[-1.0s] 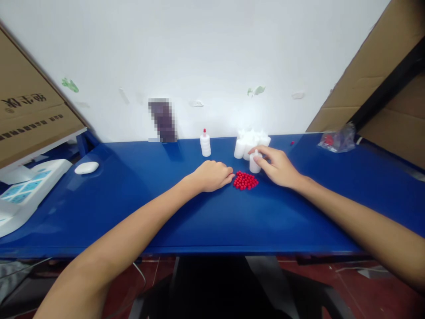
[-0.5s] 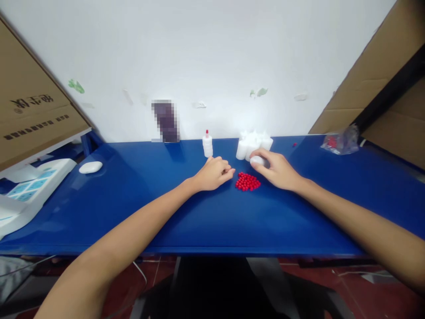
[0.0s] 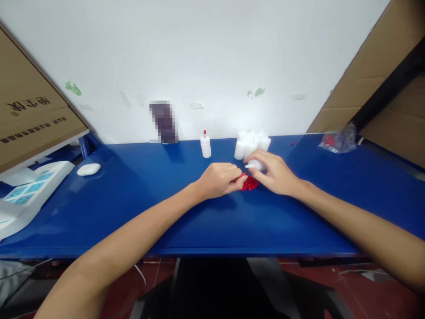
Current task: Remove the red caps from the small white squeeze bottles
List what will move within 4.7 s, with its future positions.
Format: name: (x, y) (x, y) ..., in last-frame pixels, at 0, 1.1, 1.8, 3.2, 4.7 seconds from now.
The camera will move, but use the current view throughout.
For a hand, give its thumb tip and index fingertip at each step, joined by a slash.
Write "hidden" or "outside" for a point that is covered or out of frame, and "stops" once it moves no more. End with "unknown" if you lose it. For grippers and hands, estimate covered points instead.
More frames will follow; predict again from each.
small white squeeze bottle: (254, 166) (266, 171) (259, 163) (254, 172) (222, 169)
small red cap: hidden hidden (253, 155) (249, 165) (222, 162)
left hand: (244, 176)/(231, 185) (247, 182)/(235, 184) (251, 189)/(240, 188) (249, 188)/(246, 186) (255, 196)/(237, 190)
right hand: (251, 168)/(245, 164) (254, 171)/(259, 177) (256, 154)/(256, 162) (254, 157)/(249, 172) (243, 192)/(257, 192)

